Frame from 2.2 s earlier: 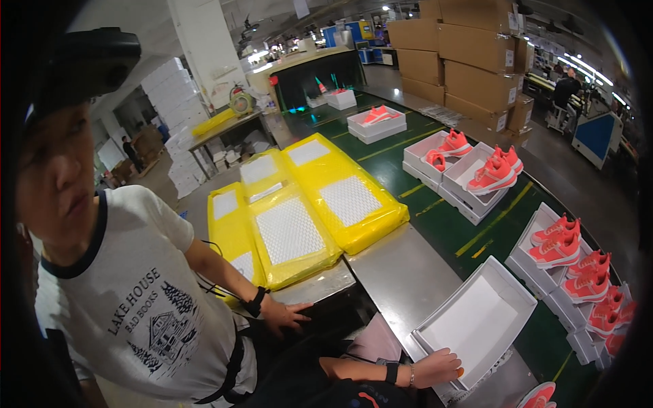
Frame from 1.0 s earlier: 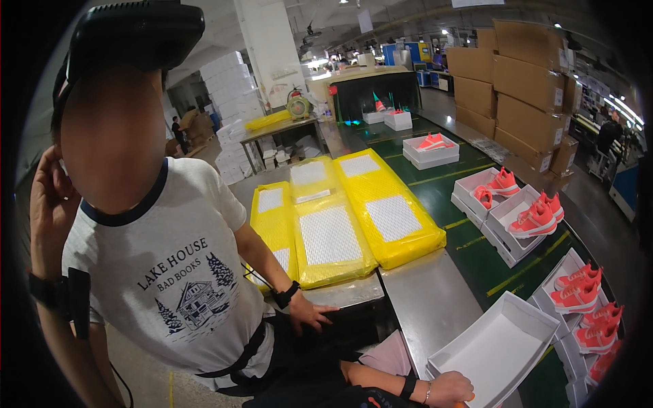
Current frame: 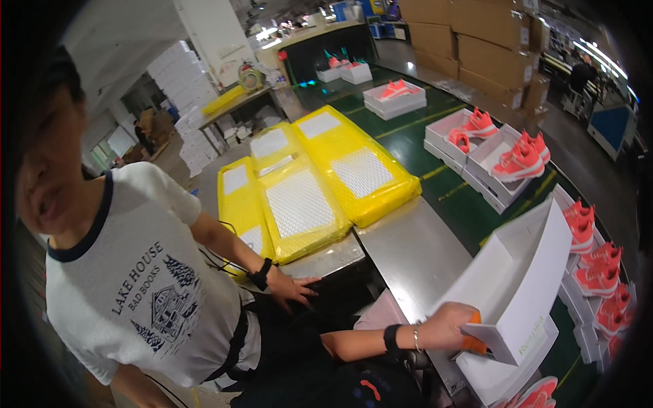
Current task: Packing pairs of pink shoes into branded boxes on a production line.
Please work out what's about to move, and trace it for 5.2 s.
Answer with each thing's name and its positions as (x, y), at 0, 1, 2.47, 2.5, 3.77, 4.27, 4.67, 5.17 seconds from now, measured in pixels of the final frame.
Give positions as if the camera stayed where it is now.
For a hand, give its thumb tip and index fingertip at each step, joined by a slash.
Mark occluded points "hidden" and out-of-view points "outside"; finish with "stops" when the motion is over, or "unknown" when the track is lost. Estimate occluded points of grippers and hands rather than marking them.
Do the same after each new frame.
white shoe box: (507, 280) (471, 291) (480, 304) stops
white GEOX box lid: (507, 367) (526, 363) stops
white wrapping paper sheet: hidden (290, 202) (438, 288) (439, 291) (480, 305) (468, 286) (471, 292) (464, 293)
left hand: (481, 351)/(472, 332) (338, 202)/(325, 186) (327, 229)/(313, 217) (332, 232)/(321, 222) (390, 220)/(387, 215) (393, 218)/(392, 215) (396, 222)/(396, 218) (389, 218)/(388, 213)
right hand: (505, 398)/(517, 394) (440, 363)/(448, 343) (527, 366)/(533, 358) (527, 369)/(532, 362) (537, 398)/(565, 389) (510, 387)/(524, 376) unknown

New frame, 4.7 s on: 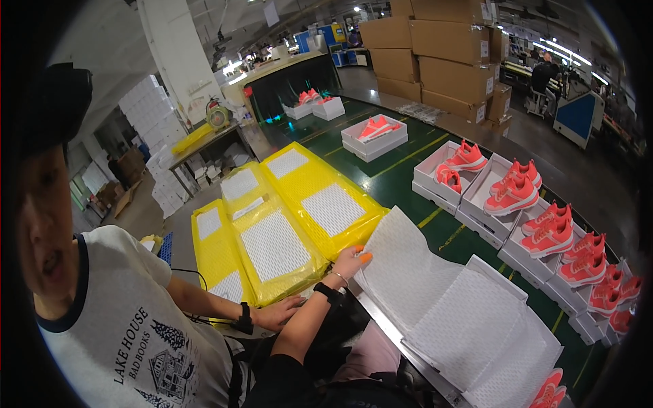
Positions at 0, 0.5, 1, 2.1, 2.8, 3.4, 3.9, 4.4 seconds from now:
white wrapping paper sheet: (454, 311) (447, 313) (435, 296) (435, 298) (482, 328) (486, 325) (472, 331) (483, 330)
pink sneaker: (548, 389) (548, 389) (548, 389) (548, 389) (548, 389) (548, 389) (561, 382) (567, 389)
left hand: (370, 257)/(369, 252) (363, 254)/(362, 249) (361, 249)/(364, 239) (376, 305)/(393, 291) (477, 298)/(487, 283) (487, 288)/(493, 271) (453, 354)/(479, 322) (460, 359)/(487, 338)

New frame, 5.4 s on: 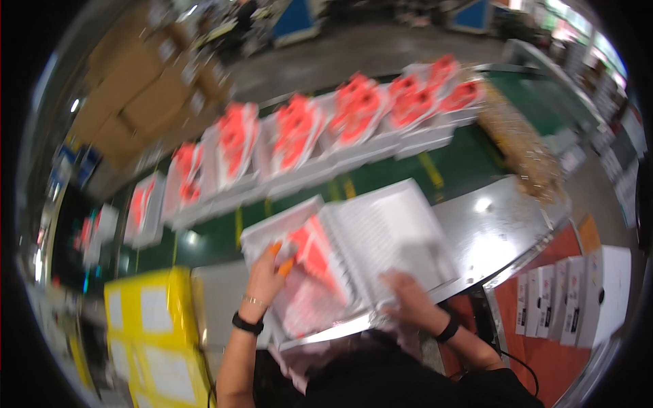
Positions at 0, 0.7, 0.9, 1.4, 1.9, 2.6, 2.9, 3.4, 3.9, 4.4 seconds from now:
white shoe box: (303, 270) (304, 275) (308, 275) (289, 281) (289, 281) (289, 281) (289, 281) (294, 278) (292, 288) (298, 293)
white GEOX box lid: (393, 240) (393, 240) (393, 240) (393, 240) (393, 240) (400, 193) (321, 260) (294, 268) (291, 269) (290, 261)
white wrapping paper sheet: (362, 255) (307, 287) (299, 292) (282, 275) (300, 276) (277, 277) (277, 277) hidden hidden hidden
pink sneaker: (318, 260) (312, 273) (312, 273) (312, 273) (312, 273) hidden hidden hidden hidden hidden
left hand: (290, 269)/(280, 250) (253, 259)/(246, 252) (258, 245)/(253, 242) (264, 274)/(250, 250) (306, 295)/(291, 256) (328, 278)/(299, 235) (303, 295)/(266, 265) (277, 298)/(264, 284) (252, 321)/(271, 304) (239, 305)/(261, 289)
right hand: (383, 310)/(380, 275) (410, 268)/(389, 254) (423, 253)/(408, 248) (318, 354)/(286, 336) (358, 272)/(348, 261) (472, 208)/(469, 182) (386, 249)/(373, 241) (339, 253)/(335, 239) (359, 281)/(347, 273) (363, 256)/(345, 264)

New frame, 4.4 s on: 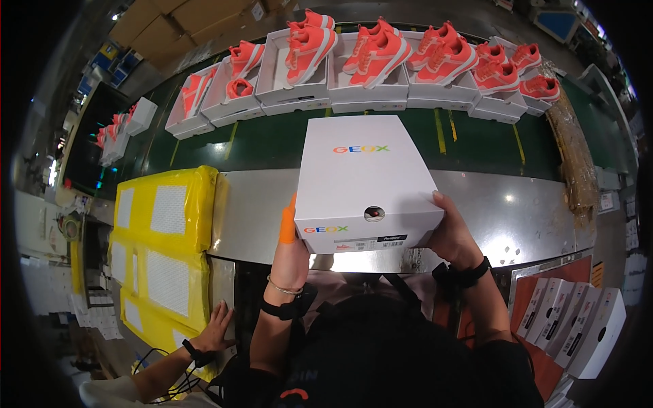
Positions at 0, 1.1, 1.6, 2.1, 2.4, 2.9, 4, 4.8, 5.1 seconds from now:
white shoe box: (367, 209) (585, 107) (585, 107) hidden hidden hidden hidden hidden hidden
white GEOX box lid: (364, 171) (589, 103) (589, 103) hidden hidden hidden hidden hidden hidden
white shoe box: (369, 73) (364, 69) (374, 132) (369, 186) (368, 184) (371, 175) (353, 185) (360, 185) (348, 188)
white GEOX box lid: (369, 106) (371, 102) (379, 184) (399, 253) (403, 250) (389, 240) (433, 206) stops
white wrapping paper sheet: hidden hidden hidden hidden hidden hidden (157, 287) (161, 277) (142, 293)
pink sneaker: (367, 48) (367, 48) (376, 88) (367, 152) (482, 148) (531, 207) (520, 210) stops
pink sneaker: (382, 60) (382, 60) (395, 113) (380, 192) (451, 172) (501, 205) (472, 243) stops
left hand: (282, 209)/(310, 197) (373, 114)/(367, 89) (375, 188)/(375, 184) (373, 252)/(374, 249) (382, 253)/(384, 251) (391, 246)/(381, 239) (372, 260)/(363, 251) (187, 269)/(185, 273) (178, 267)/(184, 270)
right hand: (435, 193)/(406, 197) (553, 130)/(544, 122) (472, 158)/(465, 119) (419, 165)/(411, 153) (493, 205)/(506, 176) (492, 243)/(513, 206) (494, 238)/(499, 218) (381, 262)/(367, 245) (364, 273)/(341, 243)

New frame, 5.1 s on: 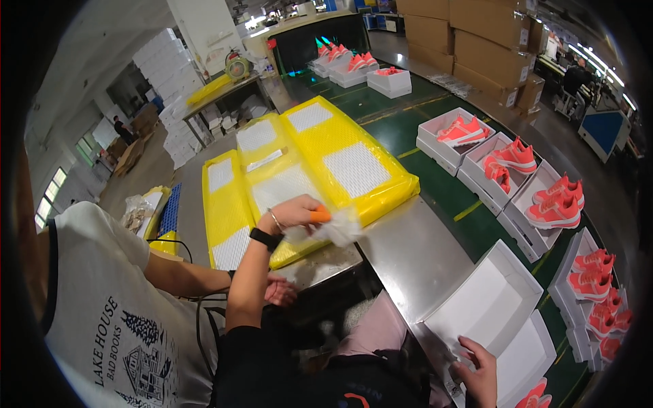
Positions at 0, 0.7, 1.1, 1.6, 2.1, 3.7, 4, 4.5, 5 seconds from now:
white wrapping paper sheet: (306, 209) (419, 274) (451, 285) (497, 308) (493, 297) (500, 317) (503, 326) (475, 311) (477, 286)
pink sneaker: (543, 402) (543, 402) (543, 402) (543, 402) (543, 402) (543, 402) (543, 402) outside (494, 315)
left hand: (330, 218)/(328, 225) (305, 214)/(292, 199) (311, 203)/(304, 205) (385, 203)/(384, 189) (387, 208)/(385, 193) (373, 205)/(375, 192) (369, 196)/(371, 186) (377, 212)/(377, 201) (384, 196)/(387, 186)
right hand: (452, 368)/(461, 338) (504, 332)/(510, 323) (526, 359)/(531, 350) (536, 401)/(541, 397) (538, 389)/(562, 377) (531, 320)/(543, 312) (497, 374)/(515, 355) unknown

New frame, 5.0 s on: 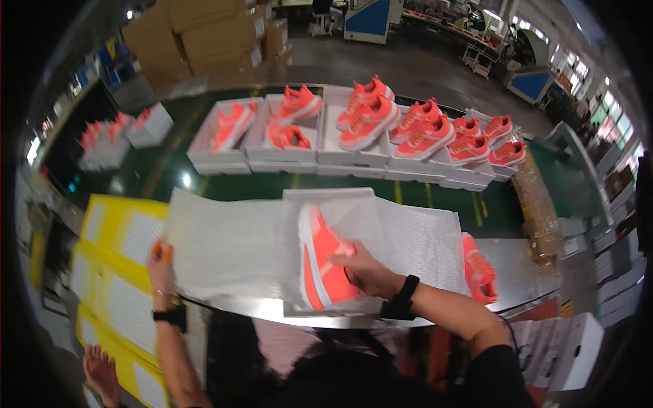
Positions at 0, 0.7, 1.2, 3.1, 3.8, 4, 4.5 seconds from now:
white wrapping paper sheet: (291, 250) (327, 239) (348, 253) (327, 245) (331, 256) stops
pink sneaker: (326, 258) (311, 270) (321, 270) stops
left hand: (173, 249)/(171, 238) (263, 258)/(283, 239) (364, 285)/(352, 245) (348, 304)/(334, 294) outside/(141, 400) unknown
right hand: (334, 263)/(332, 252) (303, 284)/(317, 249) (370, 233)/(361, 200) (344, 319)/(332, 295) (338, 308)/(332, 271) (340, 303)/(338, 267) (340, 309)/(337, 272)

